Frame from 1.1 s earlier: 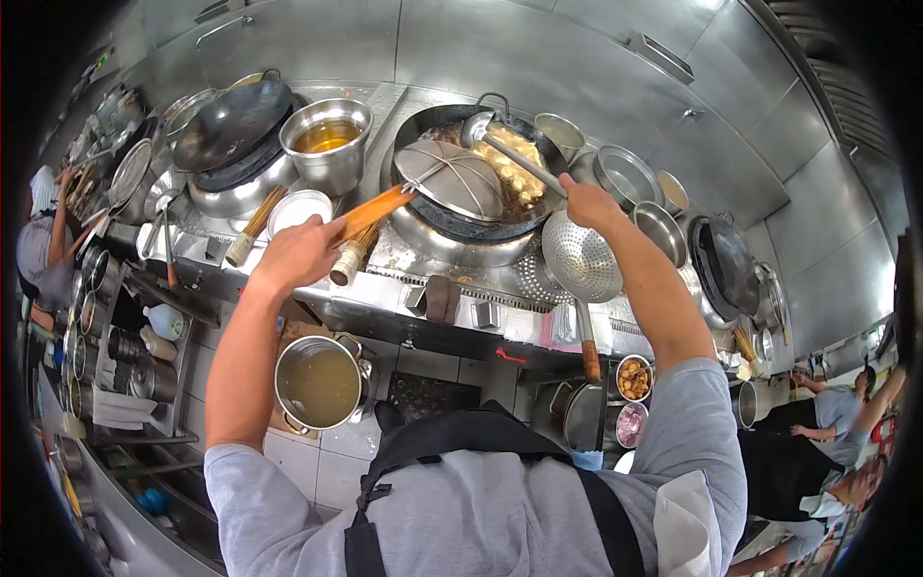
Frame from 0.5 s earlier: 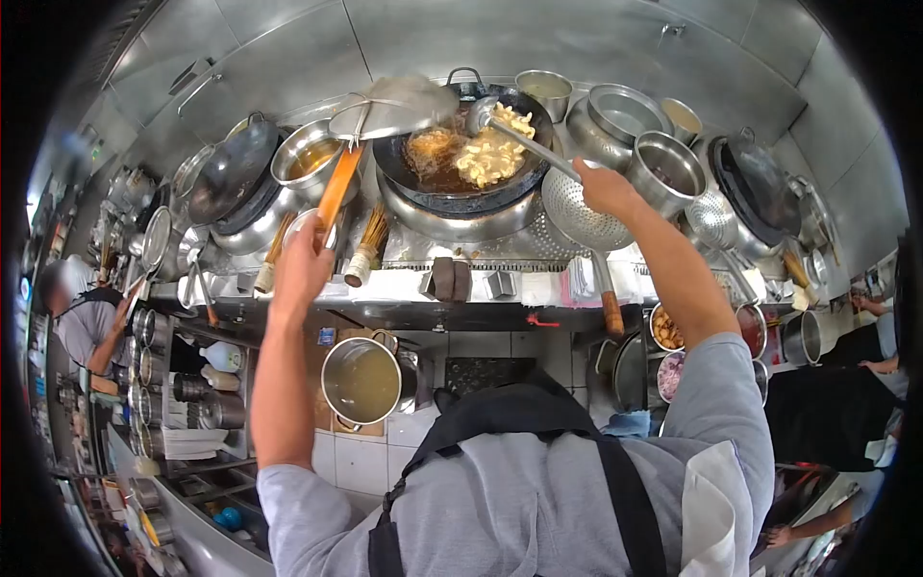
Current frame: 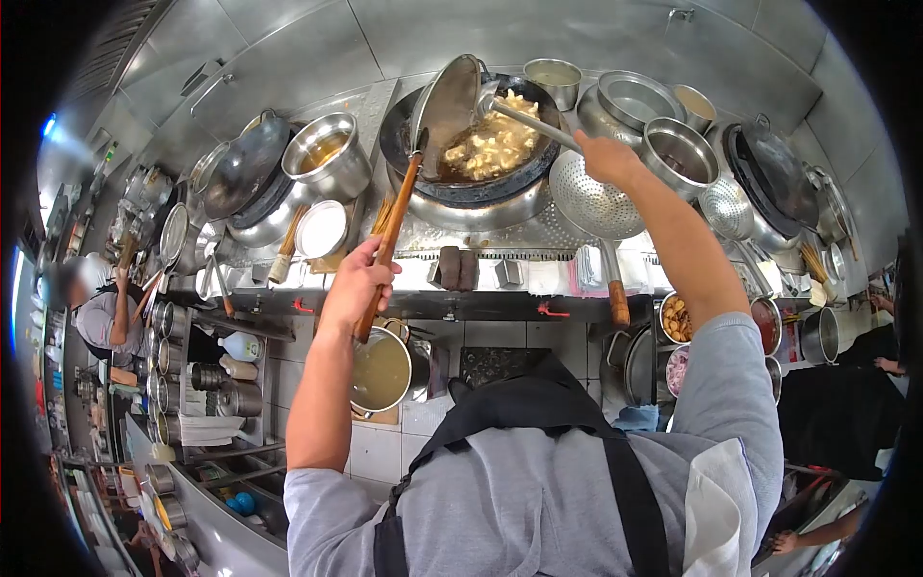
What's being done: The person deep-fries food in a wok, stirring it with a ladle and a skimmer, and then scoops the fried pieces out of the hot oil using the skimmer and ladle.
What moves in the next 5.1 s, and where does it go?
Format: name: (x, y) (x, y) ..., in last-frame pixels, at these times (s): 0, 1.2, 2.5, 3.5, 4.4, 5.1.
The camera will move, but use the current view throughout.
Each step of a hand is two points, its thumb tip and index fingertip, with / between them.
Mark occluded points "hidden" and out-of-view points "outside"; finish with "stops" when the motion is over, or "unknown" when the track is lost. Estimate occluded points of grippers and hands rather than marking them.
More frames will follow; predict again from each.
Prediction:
mesh skimmer with wooden handle: (443, 110) (440, 127) (442, 116) (488, 70) (417, 130) (400, 139)
long steel ladle: (534, 124) (530, 173) (586, 127) (645, 209) (485, 147) (603, 179)
batch of pale fried strips: (493, 143) (490, 135) (485, 108) (600, 199) stops
batch of orange fried pieces: hidden hidden hidden hidden (456, 123) (424, 130)
left hand: (388, 275)/(393, 239) (485, 239)/(480, 221) (464, 258)/(458, 239) (442, 254)/(433, 230) (423, 198)/(430, 203) (357, 221)/(367, 210)
right hand: (596, 159)/(584, 142) (545, 258)/(547, 244) (578, 203)/(586, 193) (636, 301)/(649, 277) (484, 203)/(497, 192) (590, 277)/(605, 253)

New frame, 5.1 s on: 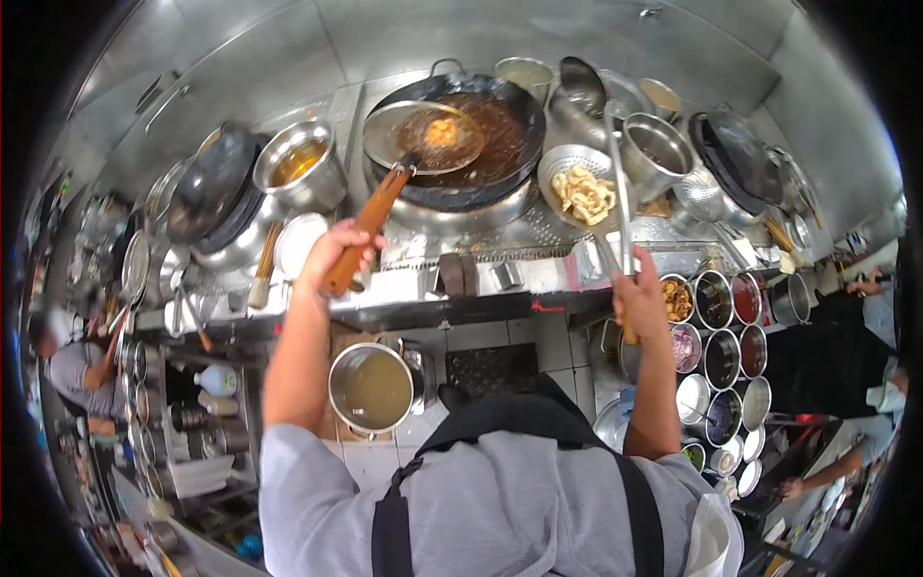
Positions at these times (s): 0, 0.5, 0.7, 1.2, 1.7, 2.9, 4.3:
mesh skimmer with wooden handle: (418, 141) (443, 152) (452, 152) (457, 154) (507, 155) (452, 149) (507, 166)
long steel ladle: (619, 180) (676, 213) (685, 219) (691, 236) (677, 240) (522, 200) (724, 247)
perforated steel strainer with wooden grip: (586, 190) (586, 190) (586, 190) (586, 190) (586, 190) (586, 190) (604, 187)
batch of pale fried strips: (584, 195) (584, 195) (584, 195) (584, 195) (584, 195) (584, 195) (606, 186)
batch of orange fried pieces: (441, 133) (476, 148) (485, 149) (487, 153) (530, 154) (485, 135) (541, 157)
left hand: (366, 234)/(372, 221) (310, 226)/(312, 207) (313, 219)/(309, 207) (315, 225)/(297, 202) (609, 325)/(596, 317) (306, 227)/(316, 198) (637, 310)/(632, 305)
right hand: (614, 273)/(622, 250) (674, 300)/(676, 274) (684, 303)/(684, 275) (688, 312)/(689, 285) (673, 321)/(679, 293) (578, 263)/(559, 232) (709, 332)/(711, 309)

